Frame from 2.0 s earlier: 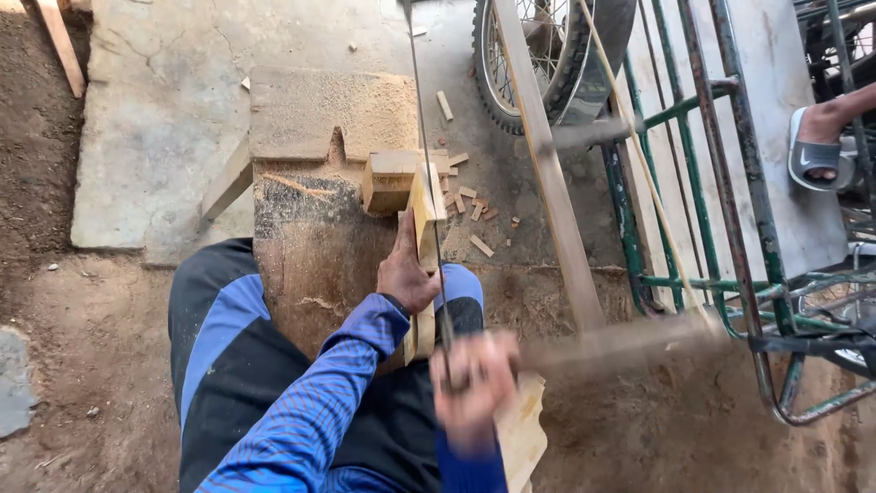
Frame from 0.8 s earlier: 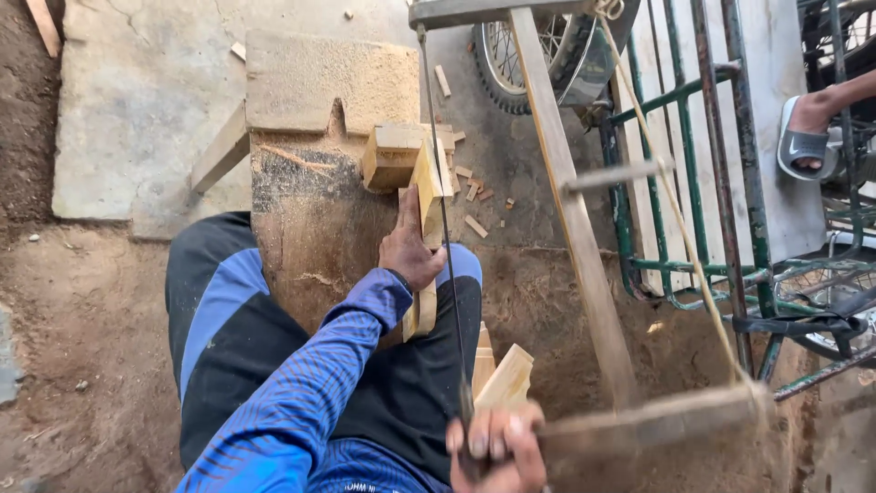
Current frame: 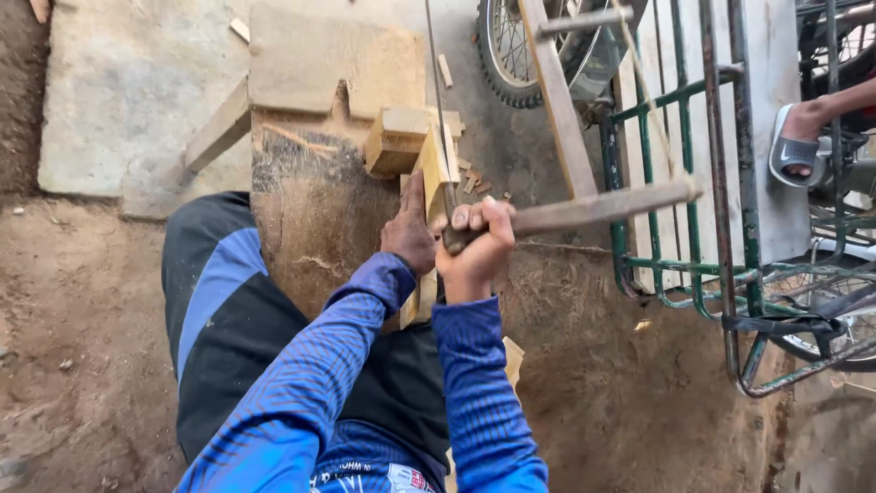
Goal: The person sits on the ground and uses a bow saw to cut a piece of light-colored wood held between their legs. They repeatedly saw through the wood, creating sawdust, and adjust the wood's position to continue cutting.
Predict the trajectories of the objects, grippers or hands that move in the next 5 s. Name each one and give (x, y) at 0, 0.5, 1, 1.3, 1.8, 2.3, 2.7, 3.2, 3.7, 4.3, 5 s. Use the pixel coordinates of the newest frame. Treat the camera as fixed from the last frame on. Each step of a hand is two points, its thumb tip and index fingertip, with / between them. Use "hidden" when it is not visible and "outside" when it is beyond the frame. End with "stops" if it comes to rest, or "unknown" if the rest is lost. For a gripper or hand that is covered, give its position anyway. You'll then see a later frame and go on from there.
wooden bow saw: (547, 62) (546, 64) (574, 184) (537, 56) (556, 117) (560, 96) (566, 154) (574, 193) (564, 96) (572, 111) (574, 146)
curved light-colored wood piece being sawn: (431, 205) (433, 207) (433, 209) (434, 206) (432, 216) (432, 212) (432, 220) (431, 212) (435, 225) stops
left hand: (450, 229)/(410, 168) (446, 234)/(413, 172) (446, 238)/(413, 168) (451, 231)/(412, 170) (443, 240)/(409, 172) (437, 239)/(411, 172) (444, 240)/(410, 172) (446, 241)/(408, 171) (444, 240)/(395, 128) (443, 221)/(410, 104) (441, 221)/(404, 104)
right hand: (493, 207)/(492, 232) (490, 206)/(490, 226) (528, 416)/(526, 428) (494, 197)/(497, 214) (522, 293)/(499, 312) (517, 243)/(490, 266) (510, 342)/(495, 366) (510, 421)/(501, 428) (518, 248)/(503, 266) (527, 286)/(513, 305) (545, 358)/(529, 382)

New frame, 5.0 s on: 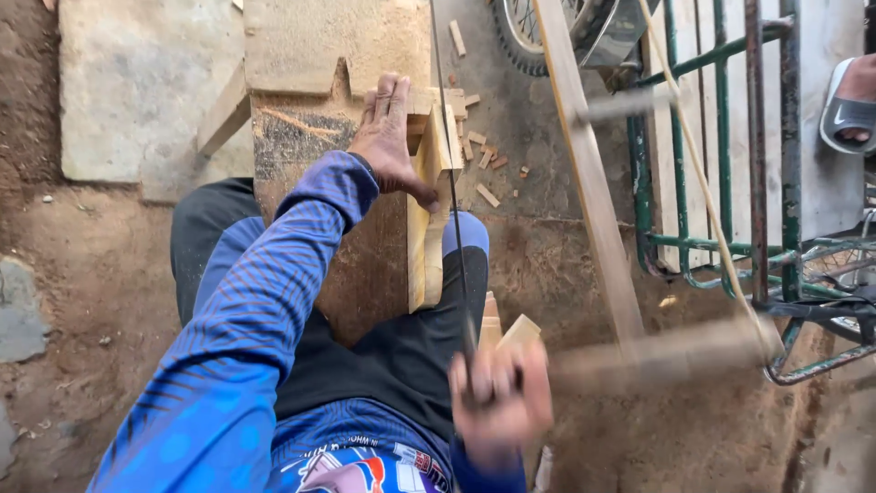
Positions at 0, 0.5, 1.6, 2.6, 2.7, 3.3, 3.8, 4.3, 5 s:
wooden bow saw: (578, 126) (576, 87) (552, 90) (506, 37) (505, 38) (511, 45) (561, 81) (597, 102) (622, 93)
curved light-colored wood piece being sawn: (430, 205) (431, 204) (429, 210) (421, 214) (421, 214) (421, 214) (421, 214) (421, 214) (422, 164)
left hand: (436, 205)/(396, 77) (438, 200)/(402, 78) (436, 204)/(407, 81) (232, 334)/(173, 286) (232, 319)/(176, 276) (235, 316)/(189, 268) (211, 294)/(160, 246) (428, 289)/(365, 214) (455, 224)/(429, 188)
right hand: (539, 356)/(521, 379) (540, 299)/(516, 321) (542, 304)/(520, 326) (550, 200)/(534, 215) (554, 205)/(539, 221) (564, 205)/(546, 220) (533, 207)/(515, 223) (514, 214)/(502, 230) (513, 222)/(507, 239)

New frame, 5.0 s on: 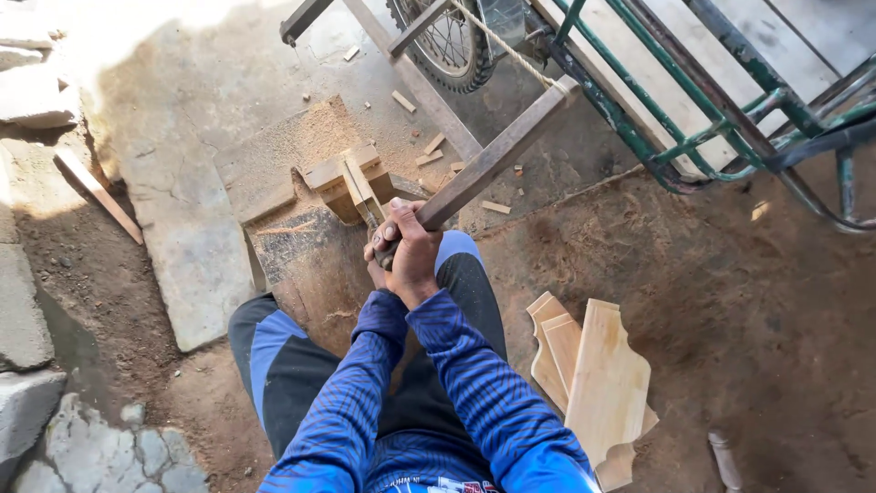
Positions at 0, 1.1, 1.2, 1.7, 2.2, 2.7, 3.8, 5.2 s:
wooden bow saw: (404, 66) (387, 99) (412, 128) (375, 93) (377, 83) (392, 87) (437, 165) (354, 107)
curved light-colored wood piece being sawn: (365, 203) (388, 231) (391, 231) (394, 232) (388, 234) (387, 230) (396, 243) (395, 240)
left hand: (415, 235)/(387, 219) (416, 249)/(362, 215) (414, 253)/(362, 217) (410, 253)/(364, 221) (412, 246)/(359, 219) (411, 252)/(365, 220) (411, 257)/(362, 224) (411, 259)/(365, 228)
right hand: (397, 201)/(403, 217) (446, 254)/(427, 280) (479, 333)/(460, 358) (419, 239)/(412, 263) (418, 234)/(414, 257) (424, 243)/(426, 265) (500, 398)/(490, 415) (413, 234)/(418, 268)

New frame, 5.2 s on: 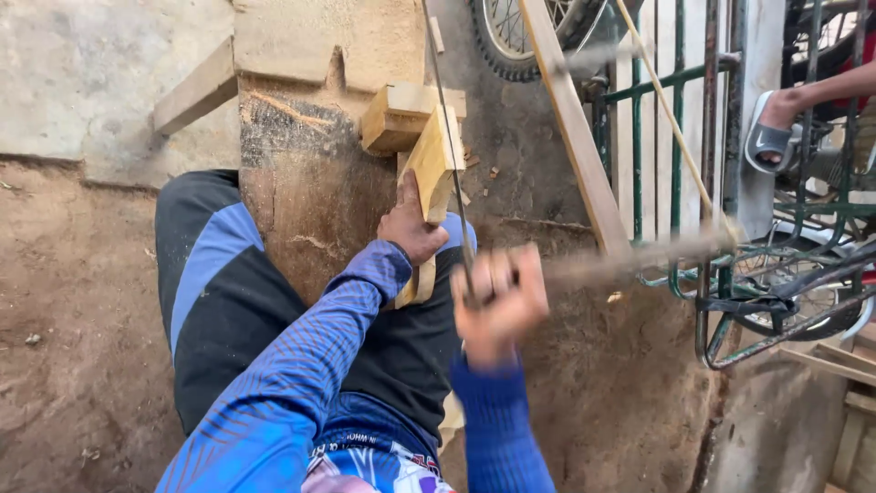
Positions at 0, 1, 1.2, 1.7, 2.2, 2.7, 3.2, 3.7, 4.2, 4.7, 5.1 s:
wooden bow saw: (563, 85) (584, 157) (548, 58) (557, 85) (579, 143) (570, 93) (558, 44) (563, 41) (574, 65) (592, 101) (621, 120)
curved light-colored wood piece being sawn: (431, 199) (433, 198) (431, 202) (433, 200) (433, 194) (434, 198) (430, 191) (434, 192) (431, 196) (420, 179) (416, 169)
left hand: (439, 228)/(399, 163) (442, 228)/(401, 163) (449, 226)/(399, 165) (442, 231)/(403, 165) (441, 226)/(400, 161) (443, 226)/(400, 162) (443, 223)/(401, 161) (452, 221)/(400, 163) (443, 223)/(402, 160) (440, 219)/(399, 160) (429, 201)/(402, 157)
right hand: (535, 249)/(517, 281) (580, 401)/(560, 418) (520, 207)/(513, 244) (539, 261)/(532, 297) (549, 381)/(534, 398) (535, 278)/(519, 310) (520, 202)/(503, 244) (522, 195)/(503, 225) (515, 213)/(500, 232) (511, 207)/(496, 225) (515, 223)/(502, 238)

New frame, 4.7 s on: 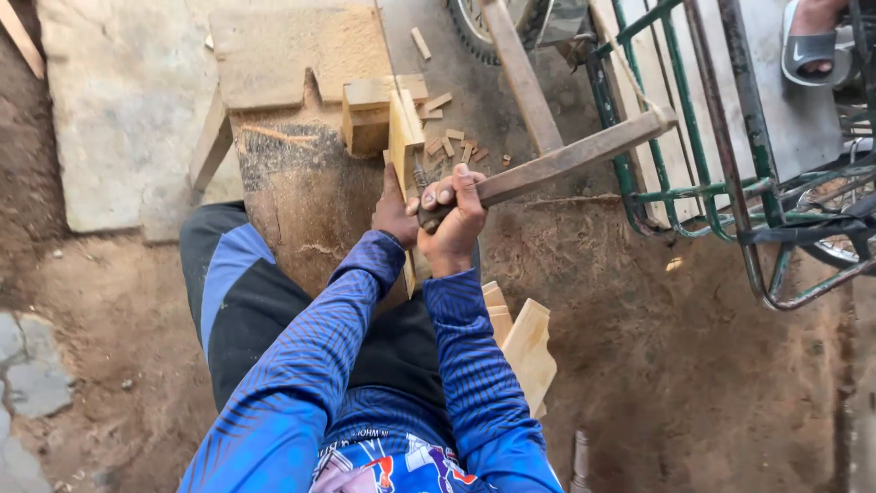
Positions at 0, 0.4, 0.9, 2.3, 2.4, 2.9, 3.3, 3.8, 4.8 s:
wooden bow saw: (512, 55) (528, 58) (521, 47) (545, 122) (545, 126) (485, 24) (540, 126) (476, 9) (516, 60)
curved light-colored wood piece being sawn: (405, 178) (402, 171) (414, 181) (418, 181) (419, 180) (422, 187) (422, 182) stops
left hand: (430, 210)/(383, 165) (418, 197)/(388, 163) (438, 208)/(383, 150) (432, 208)/(384, 150) (433, 208)/(383, 149) (440, 202)/(388, 152) (435, 201)/(390, 142) stops
right hand: (469, 170)/(460, 190) (465, 177)/(459, 195) (483, 192)/(478, 211) (544, 373)/(532, 388) (548, 372)/(536, 381) (466, 166)/(471, 171) (571, 379)/(539, 386) (492, 145)/(467, 162) (573, 286)/(548, 305)

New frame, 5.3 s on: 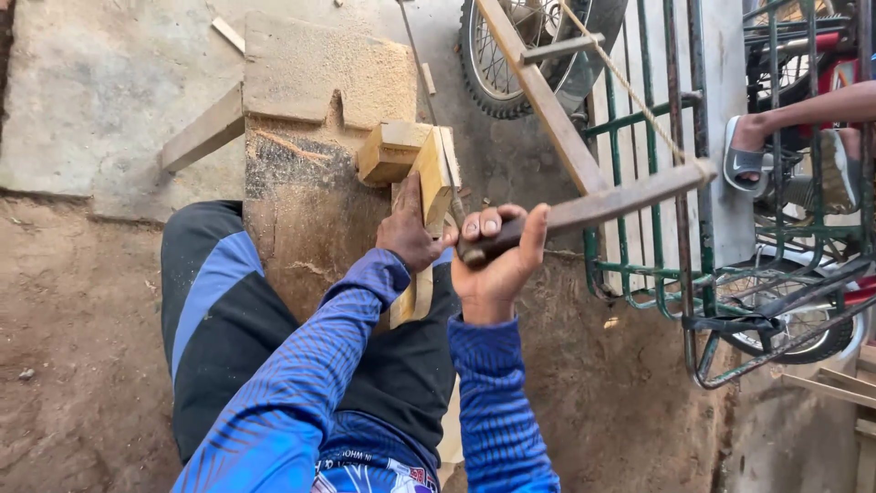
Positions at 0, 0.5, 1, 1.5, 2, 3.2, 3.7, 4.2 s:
wooden bow saw: (534, 79) (554, 98) (560, 139) (569, 174) (571, 180) (543, 125) (574, 192) (571, 182)
right hand: (550, 212)/(508, 214) (529, 263)/(507, 286) (531, 334)/(521, 361) (564, 417)/(540, 421) (592, 421)/(560, 431) (567, 299)/(547, 328) (605, 431)/(565, 437) (584, 427)/(552, 439)

